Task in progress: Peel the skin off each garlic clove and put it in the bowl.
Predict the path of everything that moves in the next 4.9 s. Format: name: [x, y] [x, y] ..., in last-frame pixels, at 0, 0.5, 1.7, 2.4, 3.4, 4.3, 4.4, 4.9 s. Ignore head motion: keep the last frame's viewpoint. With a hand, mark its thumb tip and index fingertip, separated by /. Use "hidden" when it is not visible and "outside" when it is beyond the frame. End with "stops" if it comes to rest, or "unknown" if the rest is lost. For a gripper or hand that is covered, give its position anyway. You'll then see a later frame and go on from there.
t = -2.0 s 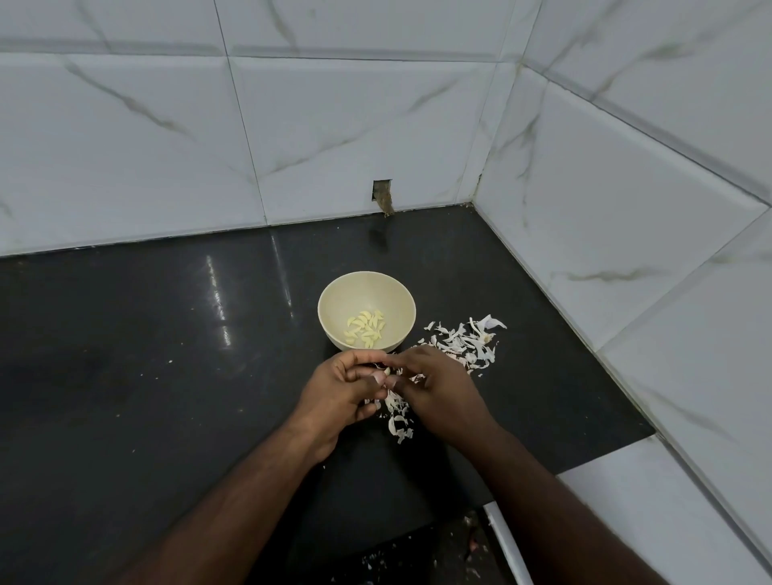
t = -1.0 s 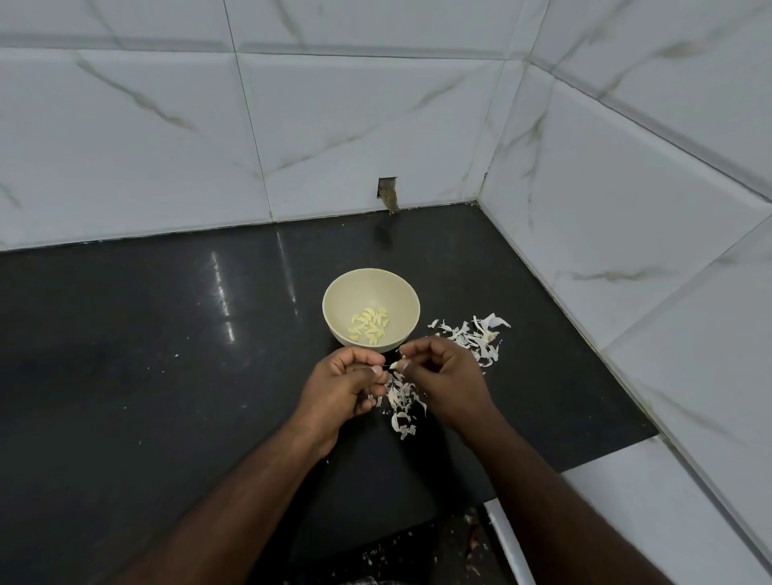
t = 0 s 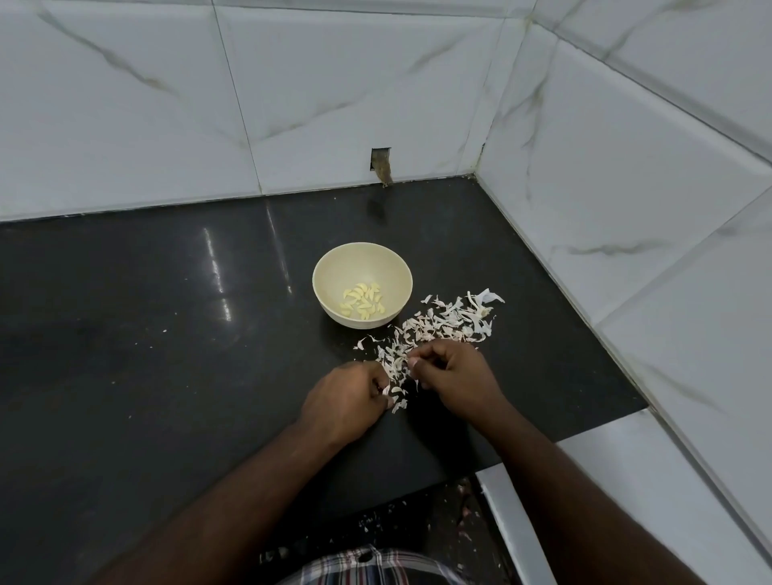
small garlic clove: hidden [389, 367] [386, 365] [387, 345] [384, 340] [387, 338] [388, 338] [385, 345]
left hand: [391, 397]/[386, 387] [389, 370]/[384, 361] [375, 366]/[380, 364] [387, 350]/[386, 346] [377, 343]/[385, 345] [383, 339]/[389, 345] [383, 339]/[389, 345] [376, 340]/[382, 346]
right hand: [412, 360]/[409, 363] [395, 371]/[394, 369] [393, 373]/[391, 358] [392, 349]/[389, 348] [388, 343]/[379, 328] [387, 339]/[384, 329] [388, 338]/[386, 332] [386, 345]/[389, 347]

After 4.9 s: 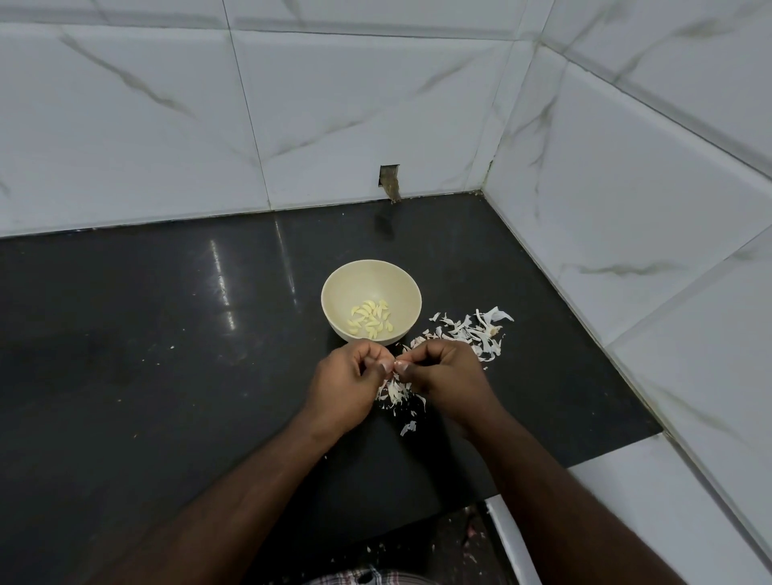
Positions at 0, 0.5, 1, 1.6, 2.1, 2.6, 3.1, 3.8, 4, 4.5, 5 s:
left hand: [385, 360]/[391, 366] [389, 369]/[394, 378] [384, 366]/[391, 378] [385, 362]/[391, 372] [391, 355]/[380, 374] [404, 369]/[404, 363] [395, 368]/[401, 371] [394, 367]/[398, 360] [395, 368]/[400, 359] [394, 362]/[399, 353] [395, 365]/[394, 359]
right hand: [396, 365]/[398, 368] [396, 371]/[395, 363] [399, 367]/[397, 373] [396, 371]/[399, 367] [402, 363]/[405, 360] [401, 367]/[403, 365] [406, 368]/[403, 366] [399, 369]/[399, 372] [399, 367]/[399, 371] [402, 364]/[405, 349] [399, 367]/[394, 357]

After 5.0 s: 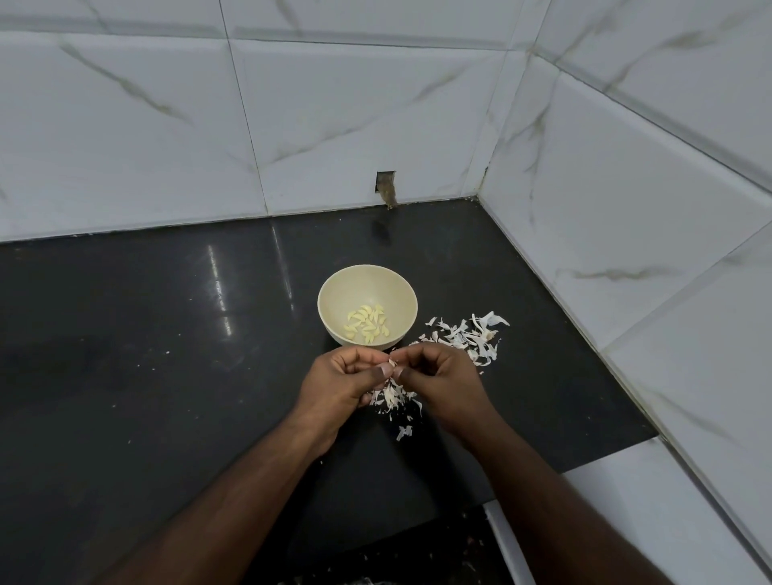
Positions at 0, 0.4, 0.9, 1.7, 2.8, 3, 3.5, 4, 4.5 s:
left hand: [390, 369]/[389, 364] [391, 369]/[402, 363] [388, 362]/[391, 359] [390, 369]/[391, 377] [388, 375]/[393, 375] [386, 370]/[388, 378] [384, 375]/[389, 380] [384, 379]/[395, 371] [388, 375]/[386, 369]
right hand: [395, 372]/[390, 361] [397, 363]/[398, 361] [400, 363]/[394, 353] [389, 382]/[386, 365] [397, 382]/[393, 383] [394, 374]/[394, 374] [398, 383]/[396, 384] [396, 385]/[391, 385] [392, 381]/[385, 377]

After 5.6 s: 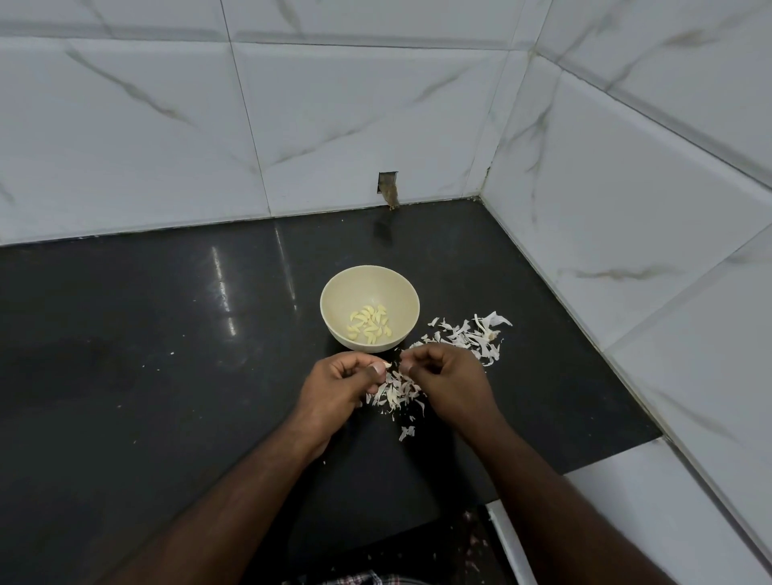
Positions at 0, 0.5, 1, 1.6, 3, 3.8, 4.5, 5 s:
small garlic clove: [387, 365] [387, 368] [397, 333] hidden hidden hidden hidden hidden
left hand: [381, 364]/[389, 371] [380, 366]/[388, 376] [365, 373]/[377, 365] [390, 394]/[393, 385] [388, 396]/[395, 389] [374, 386]/[383, 379] [377, 384]/[390, 372] [388, 379]/[390, 369]
right hand: [403, 363]/[400, 361] [389, 370]/[389, 369] [398, 332]/[401, 331] [414, 378]/[408, 380] [424, 376]/[414, 369] [424, 389]/[412, 393] [395, 382]/[386, 370] [394, 376]/[393, 373]

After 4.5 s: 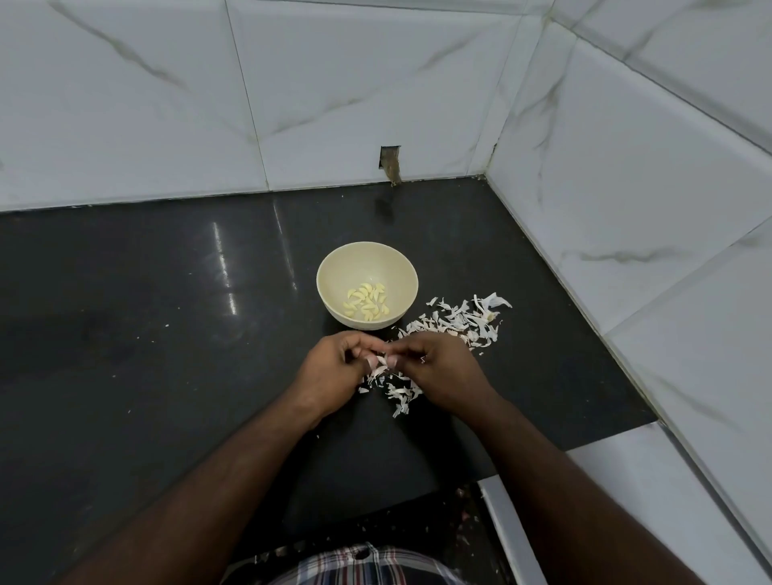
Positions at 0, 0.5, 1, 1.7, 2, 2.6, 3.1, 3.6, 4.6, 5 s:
left hand: [372, 361]/[386, 350] [384, 357]/[386, 346] [388, 356]/[388, 358] [385, 365]/[386, 373] [383, 356]/[386, 357] [384, 351]/[382, 347] [384, 353]/[384, 339] [386, 354]/[383, 338] [372, 360]/[391, 341] [380, 347]/[384, 343]
right hand: [390, 360]/[382, 348] [389, 354]/[389, 350] [390, 356]/[393, 359] [399, 364]/[393, 362] [397, 358]/[395, 360] [394, 351]/[393, 355] [395, 350]/[394, 351] [395, 349]/[393, 351] [421, 344]/[420, 343] [385, 358]/[382, 346]

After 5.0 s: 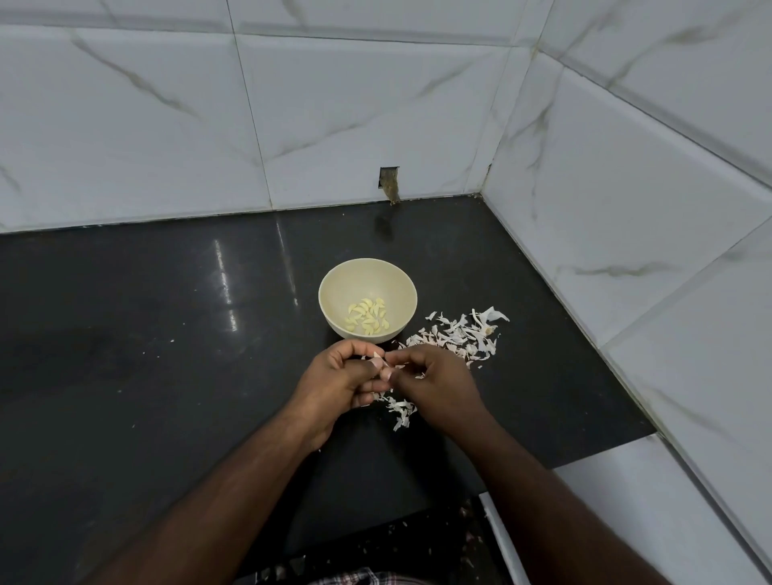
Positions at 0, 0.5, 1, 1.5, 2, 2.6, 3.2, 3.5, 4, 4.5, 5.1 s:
small garlic clove: [381, 362] [383, 362] [386, 362] [389, 365] [388, 361] [374, 355] [381, 361] [391, 329] hidden hidden hidden
left hand: [381, 360]/[384, 356] [379, 363]/[385, 356] [377, 361]/[385, 358] [385, 367]/[391, 358] [378, 359]/[383, 353] [374, 361]/[385, 349] [380, 371]/[371, 353] [353, 356]/[365, 357] [364, 401]/[363, 390] [353, 389]/[366, 388] [386, 377]/[381, 377]
right hand: [385, 372]/[382, 359] [390, 366]/[388, 370] [397, 363]/[393, 364] [394, 372]/[393, 372] [403, 368]/[404, 371] [423, 343]/[418, 339] [388, 358]/[385, 347] [395, 328]/[394, 311] [395, 346]/[388, 343] [390, 374]/[388, 376] [390, 377]/[388, 370]

